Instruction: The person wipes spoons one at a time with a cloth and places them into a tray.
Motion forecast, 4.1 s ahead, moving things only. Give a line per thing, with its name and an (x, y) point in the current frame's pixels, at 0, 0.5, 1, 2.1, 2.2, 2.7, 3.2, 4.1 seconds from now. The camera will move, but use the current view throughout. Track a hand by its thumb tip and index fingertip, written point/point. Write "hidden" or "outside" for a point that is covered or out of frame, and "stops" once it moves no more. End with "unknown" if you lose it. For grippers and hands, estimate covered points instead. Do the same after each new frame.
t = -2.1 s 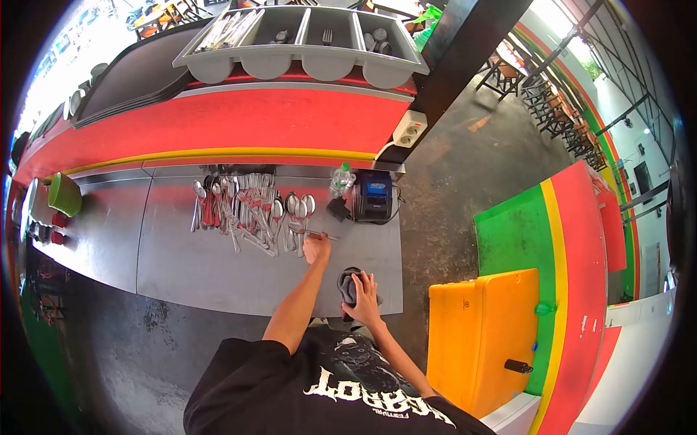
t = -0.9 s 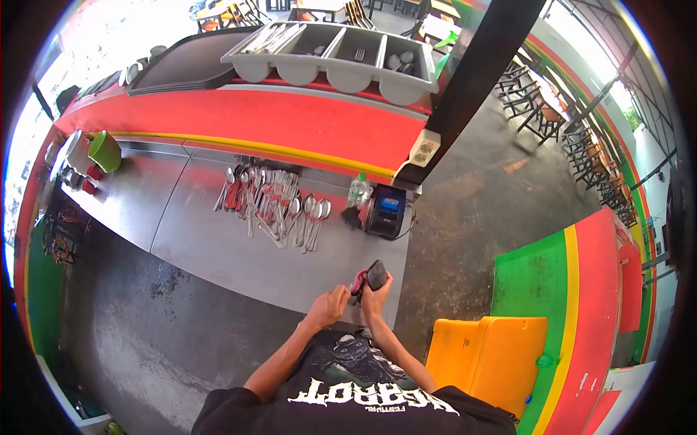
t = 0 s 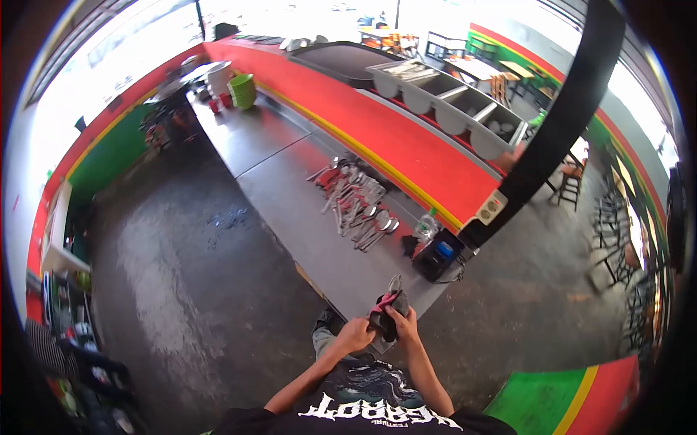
dark grey and pink cloth: (388, 313) (372, 336) (393, 340) (430, 331) (432, 331) (444, 332) (411, 334) (416, 330)
metal spoon: (386, 300) (356, 306) (374, 301) (400, 332) (402, 334) (396, 316) (395, 343) (395, 313)
left hand: (372, 330)/(375, 319) (364, 298)/(371, 302) (384, 304)/(387, 311) (388, 343)/(388, 351) (386, 345)/(386, 351) (381, 336)/(382, 344) (394, 351)/(392, 348) (380, 335)/(387, 339)
right hand: (387, 307)/(387, 303) (366, 334)/(367, 324) (383, 336)/(385, 325) (418, 321)/(429, 311) (422, 320)/(432, 311) (442, 322)/(450, 314) (401, 333)/(417, 316) (423, 314)/(426, 309)

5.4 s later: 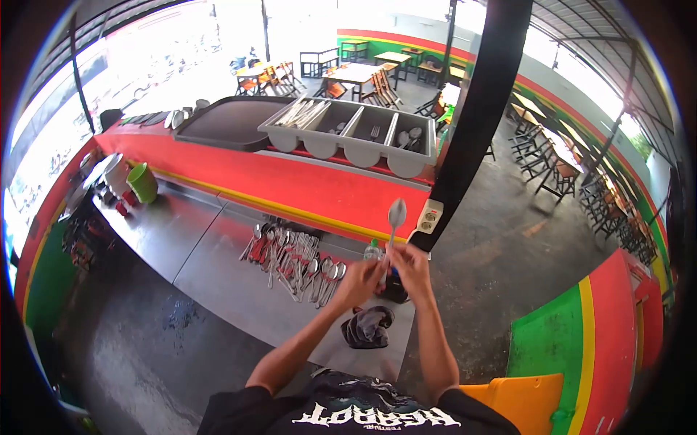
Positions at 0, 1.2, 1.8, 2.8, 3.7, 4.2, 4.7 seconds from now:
dark grey and pink cloth: (367, 327) (363, 327) (360, 328) (332, 323) (381, 317) (320, 331) (365, 322)
metal spoon: hidden hidden (322, 283) (340, 313) (337, 330) (342, 317) (335, 333)
left hand: (386, 263)/(384, 277) (328, 310)/(320, 302) (318, 298)/(315, 299) (325, 335)/(326, 335) (319, 347)/(318, 350) (316, 339)/(323, 330) (319, 348)/(318, 350)
right hand: (390, 251)/(386, 251) (354, 340)/(362, 316) (351, 340)/(362, 319) (323, 330)/(328, 317) (375, 314)/(386, 309) (307, 337)/(313, 326) (367, 314)/(378, 308)

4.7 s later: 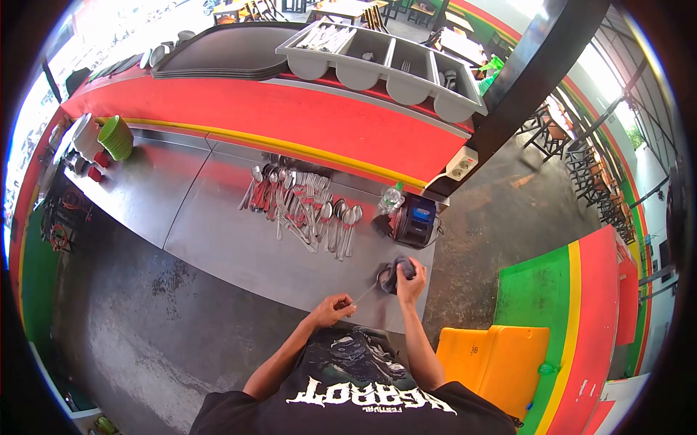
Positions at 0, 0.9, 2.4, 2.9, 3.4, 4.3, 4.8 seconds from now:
dark grey and pink cloth: (396, 274) (374, 302) (382, 282) (413, 280) (359, 299) (411, 288) (379, 287)
metal spoon: (369, 289) (387, 286) (372, 289) (377, 286) (374, 272) (382, 301) (377, 269)
left hand: (354, 308)/(352, 309) (364, 311)/(360, 309) (355, 303)/(358, 308) (348, 305)/(351, 310) (353, 296)/(356, 295) (352, 314)/(352, 318) (355, 303)/(359, 312)
right hand: (401, 266)/(411, 259) (375, 291)/(372, 294) (381, 278)/(388, 270) (419, 271)/(427, 267) (353, 310)/(356, 299) (415, 276)/(421, 272) (377, 292)/(370, 281)

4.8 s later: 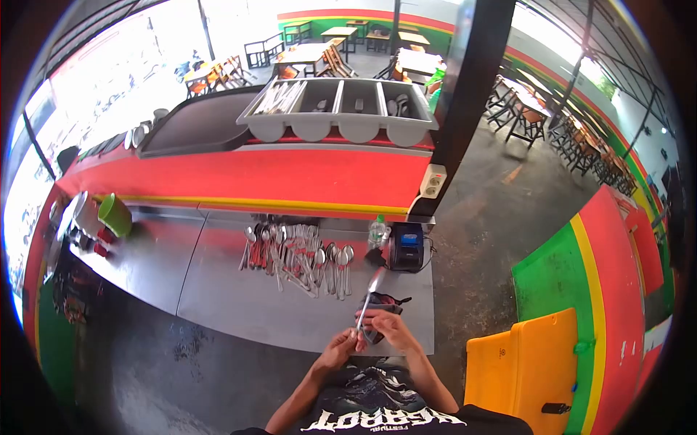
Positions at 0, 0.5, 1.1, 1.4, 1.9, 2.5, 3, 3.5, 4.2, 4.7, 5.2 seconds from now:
dark grey and pink cloth: (380, 313) (380, 313) (380, 313) (380, 313) (380, 313) (371, 296) (371, 297) (375, 305) (413, 317) (434, 330) (459, 297)
metal spoon: (367, 300) (379, 255) (400, 117) (398, 103) hidden hidden hidden hidden hidden hidden hidden
metal spoon: hidden hidden hidden hidden hidden hidden (328, 267) (354, 288) (400, 309) (415, 313) (439, 321)
left hand: (354, 335)/(360, 343) (361, 294)/(370, 296) (391, 127)/(398, 133) (385, 142)/(392, 147) (376, 316)/(373, 313) (347, 279)/(338, 270) (332, 276)/(330, 276) (353, 299)/(353, 295) (394, 321)/(391, 317) (411, 339)/(411, 331) (435, 338)/(437, 336)
right hand: (372, 321)/(364, 313) (375, 279)/(373, 283) (402, 119)/(398, 131) (399, 139)/(393, 148) (368, 332)/(371, 309) (362, 304)/(370, 287) (362, 305)/(370, 288) (372, 306)/(376, 291) (406, 319)/(408, 301) (427, 332)/(422, 317) (447, 300)/(452, 284)

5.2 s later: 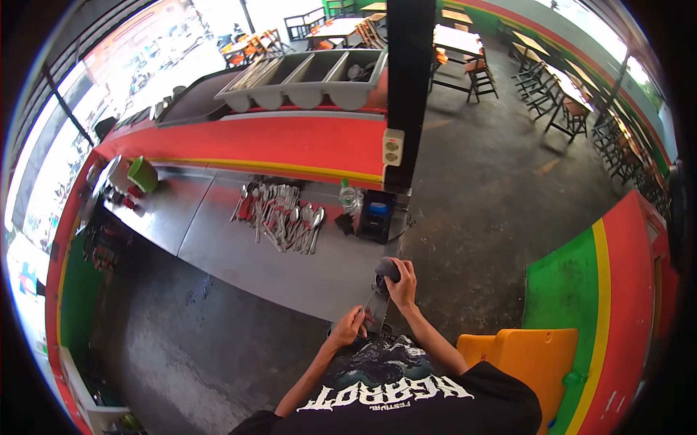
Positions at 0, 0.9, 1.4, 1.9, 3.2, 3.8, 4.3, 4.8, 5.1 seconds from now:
dark grey and pink cloth: (387, 273) (381, 298) (417, 279) (406, 295) (420, 293) (386, 295) (401, 289) (406, 288) (355, 273)
metal spoon: (374, 296) (388, 278) (387, 292) (399, 280) (392, 302) (383, 269) (388, 291) (377, 289) (367, 282)
left hand: (363, 313)/(370, 312) (366, 304)/(369, 299) (369, 306)/(373, 307) (382, 300)/(387, 310) (367, 317)/(368, 315) (375, 295)/(377, 303) (372, 315)/(371, 319) (354, 311)/(358, 319) (350, 309)/(355, 317)
right hand: (388, 276)/(393, 260) (383, 300)/(385, 282) (418, 277)/(429, 269) (414, 291)/(410, 281) (430, 280)/(422, 279) (383, 304)/(385, 288) (396, 283)/(412, 267) (404, 277)/(415, 267) (363, 283)/(368, 266)

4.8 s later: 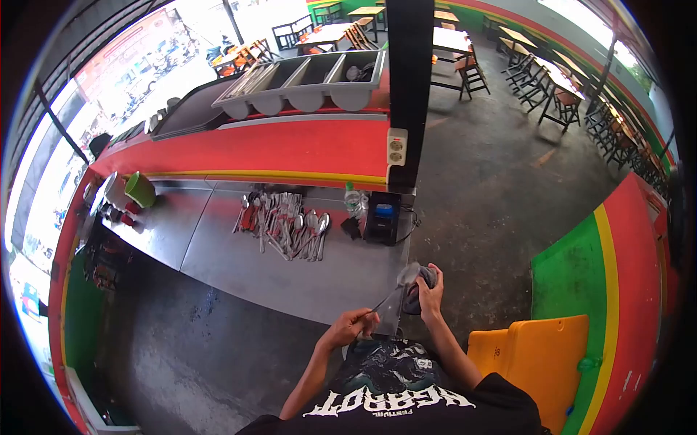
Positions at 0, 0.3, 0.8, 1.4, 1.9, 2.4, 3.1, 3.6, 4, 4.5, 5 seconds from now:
dark grey and pink cloth: (418, 288) (366, 277) (363, 282) (363, 282) (363, 282) (363, 282) (356, 282) (356, 269) (363, 272) (325, 270) (341, 258)
metal spoon: (393, 290) (382, 284) (380, 275) (371, 225) (341, 100) (348, 70) hidden hidden hidden hidden hidden
metal spoon: hidden hidden hidden hidden hidden hidden hidden hidden (312, 245) (339, 265) (334, 270)
left hand: (372, 315)/(376, 323) (367, 313)/(372, 321) (371, 309)/(377, 317) (366, 261)/(368, 269) (342, 124)/(349, 134) (344, 69)/(345, 82) (307, 281)/(303, 277) (305, 247)/(300, 246) (309, 256)/(307, 259) (333, 280)/(337, 279) (330, 277)/(337, 271)
right hand: (418, 276)/(427, 266) (377, 285)/(380, 268) (376, 296)/(369, 298) (373, 251)/(368, 243) (347, 115)/(347, 115) (358, 72)/(361, 76) (343, 293)/(352, 271) (348, 276)/(354, 257) (366, 270)/(370, 256) (322, 269)/(328, 260) (339, 254)/(344, 244)

